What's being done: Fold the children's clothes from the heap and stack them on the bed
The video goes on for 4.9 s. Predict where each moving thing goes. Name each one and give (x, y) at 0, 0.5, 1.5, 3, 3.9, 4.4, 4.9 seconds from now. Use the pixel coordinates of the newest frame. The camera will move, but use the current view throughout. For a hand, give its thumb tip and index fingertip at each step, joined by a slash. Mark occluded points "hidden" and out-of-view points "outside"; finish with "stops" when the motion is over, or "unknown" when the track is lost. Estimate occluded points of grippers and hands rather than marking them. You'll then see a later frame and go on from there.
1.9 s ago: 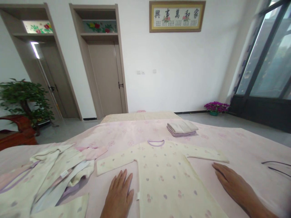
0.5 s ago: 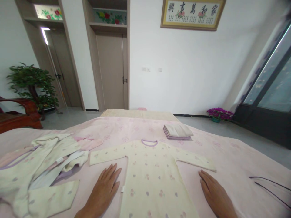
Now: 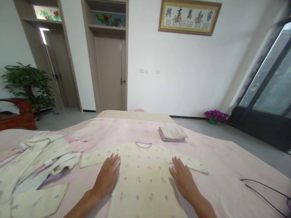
cream patterned child's shirt with purple collar: (144, 178) (144, 178) (144, 178) (144, 180) (150, 181) (152, 172) (151, 173)
left hand: (119, 167)/(121, 158) (140, 150)/(138, 142) (99, 154)/(98, 149) (111, 203)/(110, 201) (134, 154)/(134, 154) unknown
right hand: (172, 171)/(172, 160) (149, 149)/(152, 143) (150, 150)/(153, 143) (144, 147)/(143, 141) (156, 160)/(149, 149) (139, 187)/(135, 187) (132, 195)/(134, 196)

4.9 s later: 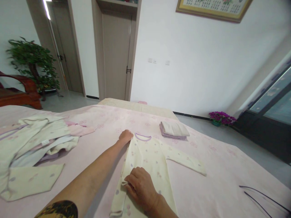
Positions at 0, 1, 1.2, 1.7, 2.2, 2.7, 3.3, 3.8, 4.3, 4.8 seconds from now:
cream patterned child's shirt with purple collar: (148, 165) (147, 166) (147, 167) (146, 166) (146, 165) (146, 167) (146, 170) (146, 169) (144, 170) (144, 169)
left hand: (134, 136)/(132, 137) (139, 140)/(138, 135) (140, 144)/(136, 135) stops
right hand: (125, 185)/(127, 186) (123, 195)/(128, 195) (123, 196)/(128, 195) (124, 195)/(128, 195) (125, 195)/(127, 194) (125, 193)/(126, 193) (126, 192)/(124, 192) (135, 177)/(130, 172) (134, 174)/(138, 161) (137, 172)/(140, 161)

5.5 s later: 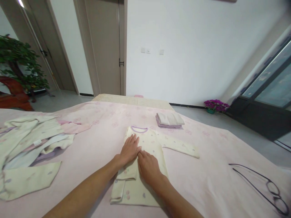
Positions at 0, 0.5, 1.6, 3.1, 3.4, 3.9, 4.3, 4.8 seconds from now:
left hand: (139, 148)/(138, 139) (138, 169)/(139, 153) (135, 141)/(141, 140) (142, 145)/(148, 142) (146, 165)/(152, 165) (151, 170)/(156, 171) (151, 180)/(154, 179) (144, 190)/(153, 185)
right hand: (141, 160)/(138, 156) (160, 145)/(158, 148) (155, 136)/(154, 133) (153, 172)/(150, 173) (157, 143)/(156, 140) (150, 133)/(150, 128) (151, 131)/(151, 128) (154, 133)/(154, 130)

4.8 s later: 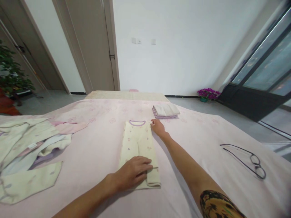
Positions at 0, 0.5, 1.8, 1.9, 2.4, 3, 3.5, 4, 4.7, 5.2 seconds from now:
left hand: (146, 175)/(154, 170) (135, 194)/(140, 194) (134, 133)/(132, 124) (134, 132)/(132, 124) (140, 134)/(140, 129) (155, 160)/(155, 144) (155, 160)/(155, 145) (154, 160)/(155, 145) (128, 185)/(128, 185) (126, 196)/(131, 192)
right hand: (152, 124)/(151, 121) (158, 189)/(155, 178) (143, 134)/(144, 126) (142, 133)/(145, 125) (154, 125)/(152, 123) (150, 122)/(149, 122) (151, 120)/(151, 119) (149, 122)/(150, 120) (154, 173)/(145, 175) (151, 172)/(146, 171)

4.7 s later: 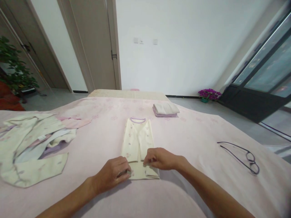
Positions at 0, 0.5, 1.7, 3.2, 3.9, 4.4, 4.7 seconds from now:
left hand: (130, 174)/(129, 174) (127, 182)/(132, 179) (102, 167)/(104, 157) stops
right hand: (153, 165)/(145, 166) (150, 164)/(146, 163) (157, 147)/(153, 145) (157, 147)/(153, 146) stops

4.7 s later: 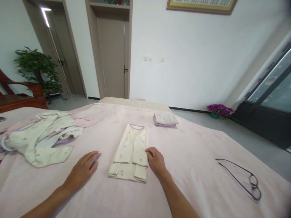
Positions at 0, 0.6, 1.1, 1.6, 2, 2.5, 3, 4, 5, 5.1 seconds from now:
left hand: (97, 162)/(101, 154) (99, 165)/(105, 156) (108, 156)/(115, 151) (114, 156)/(118, 155) (114, 156)/(118, 155) (122, 157)/(125, 159) (131, 158)/(131, 160) (150, 139)/(150, 132) (125, 152)/(130, 148) (117, 151)/(122, 150)
right hand: (149, 153)/(146, 152) (149, 153)/(145, 152) (148, 152)/(146, 150) (149, 152)/(147, 150) (149, 157)/(146, 154) (149, 161)/(143, 158) (149, 163)/(144, 161) (148, 164)/(142, 162) (148, 162)/(143, 161) (148, 161)/(143, 161)

